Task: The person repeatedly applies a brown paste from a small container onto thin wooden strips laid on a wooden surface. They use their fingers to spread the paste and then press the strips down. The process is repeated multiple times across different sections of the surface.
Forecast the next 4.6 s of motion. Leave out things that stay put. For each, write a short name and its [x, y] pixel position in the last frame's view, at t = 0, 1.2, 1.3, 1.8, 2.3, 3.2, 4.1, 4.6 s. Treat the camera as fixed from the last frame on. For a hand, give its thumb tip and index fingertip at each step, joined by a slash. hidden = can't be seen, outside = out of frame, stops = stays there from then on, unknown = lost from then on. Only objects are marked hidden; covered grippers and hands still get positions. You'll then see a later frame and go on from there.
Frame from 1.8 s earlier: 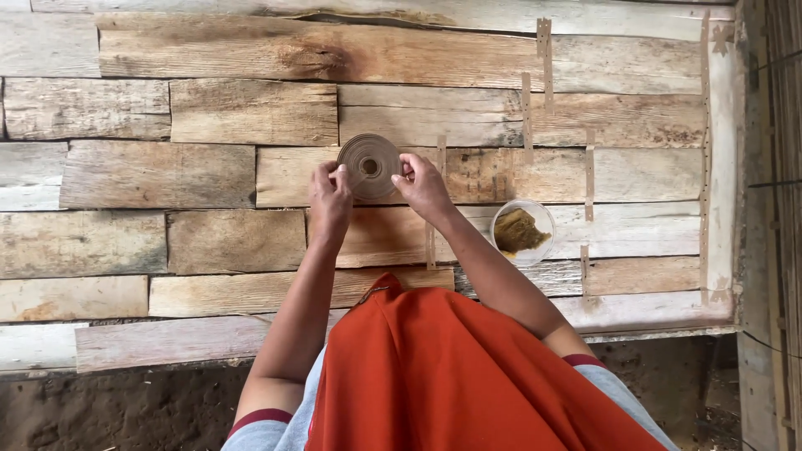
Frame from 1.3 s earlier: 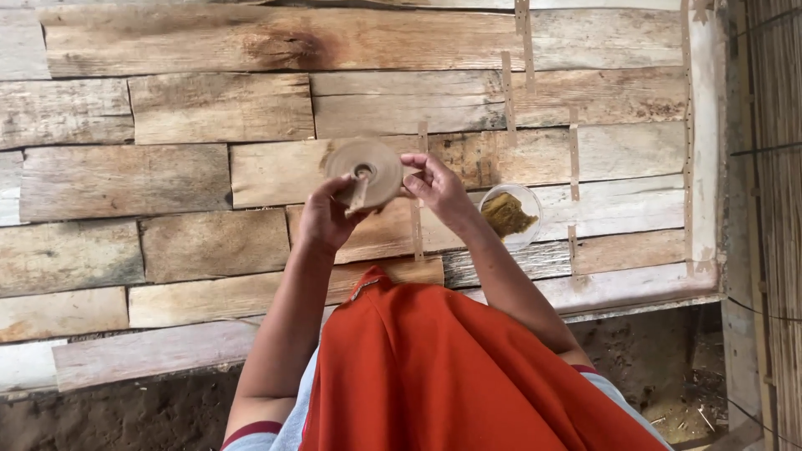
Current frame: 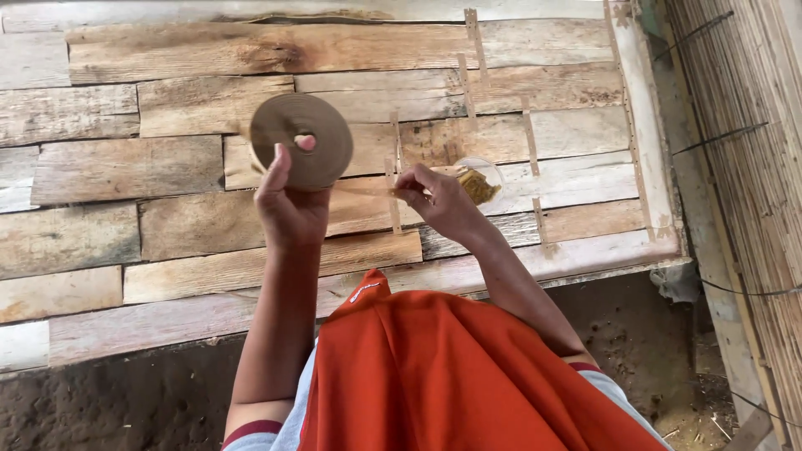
roll of brown paper tape: [301, 142] [382, 144] [384, 145] [418, 145] [409, 141] [396, 166] [176, 191] [148, 189]
long strip of brown paper tape: [370, 192] [537, 176] [531, 187] [610, 179] [610, 182] [608, 179] [493, 160] [427, 149]
left hand: [278, 146]/[282, 134] [373, 151]/[362, 138] [378, 151]/[368, 139] [414, 148]/[399, 133] [407, 147]/[392, 135] [376, 167]/[381, 164] [150, 197]/[140, 206] [151, 175]/[103, 161]
right hand: [396, 194]/[393, 187] [525, 180]/[515, 173] [545, 189]/[543, 157] [496, 172]/[498, 173] [532, 155]/[541, 135] [491, 152]/[510, 147] [352, 178]/[362, 167] [324, 134]/[325, 139]

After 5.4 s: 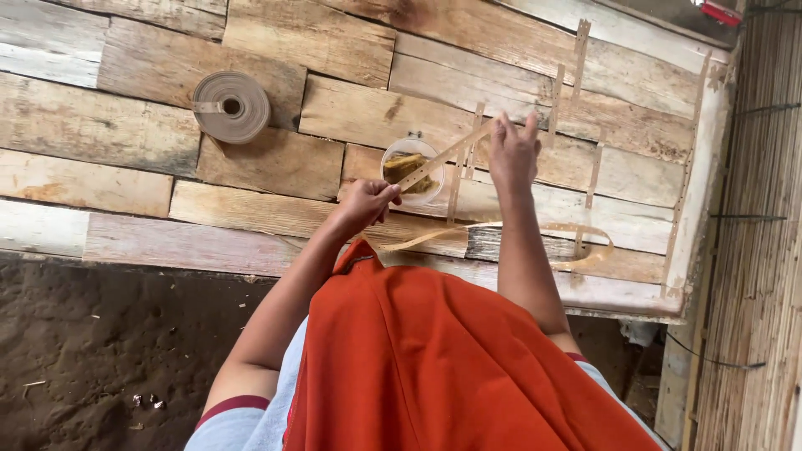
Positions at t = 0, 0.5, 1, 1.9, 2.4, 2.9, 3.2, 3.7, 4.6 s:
small clear plastic tub with brown contents: [412, 172] [412, 172] [412, 172] [412, 172] [415, 167] [414, 172] [423, 179] [433, 188] [427, 163]
long strip of brown paper tape: [445, 231] [514, 224] [509, 227] [505, 224] [519, 225] stops
left hand: [397, 188]/[400, 203] [399, 181]/[399, 198] [396, 188]/[394, 201] [402, 191]/[402, 209] [404, 198]/[404, 213] [409, 204]/[409, 217] [412, 198]/[409, 211] [414, 204]/[414, 218] [422, 194]/[423, 201]
right hand: [496, 123]/[501, 116] [415, 189]/[404, 157] [430, 163]/[421, 156] [422, 174]/[418, 156] [424, 196]/[425, 166] [429, 164]/[423, 153] [426, 173]/[421, 160] [434, 167]/[435, 150] [447, 165]/[443, 144]

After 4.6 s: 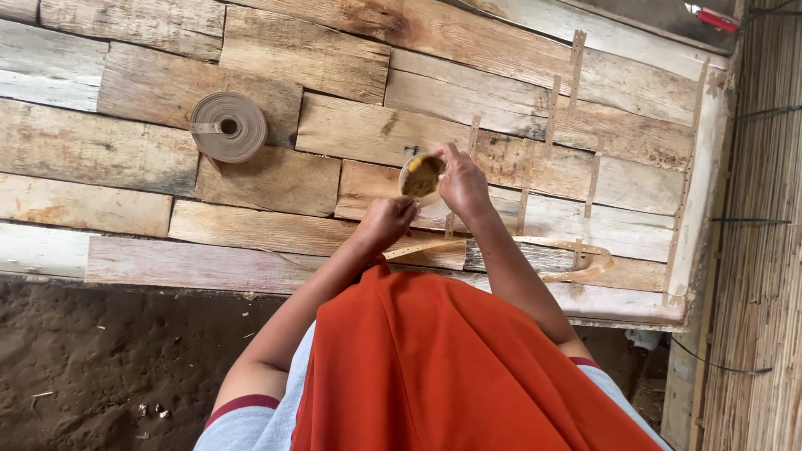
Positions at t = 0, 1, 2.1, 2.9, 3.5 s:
long strip of brown paper tape: [518, 239] [519, 236] [504, 236] [520, 236] [497, 236]
left hand: [419, 209]/[420, 215] [420, 209]/[422, 218] [405, 178]/[401, 172] [395, 166]/[396, 169] [399, 195]/[400, 208]
right hand: [443, 179]/[438, 159] [418, 178]/[411, 182] [412, 203]/[431, 170] [442, 182]/[444, 162] [402, 218]/[401, 178]

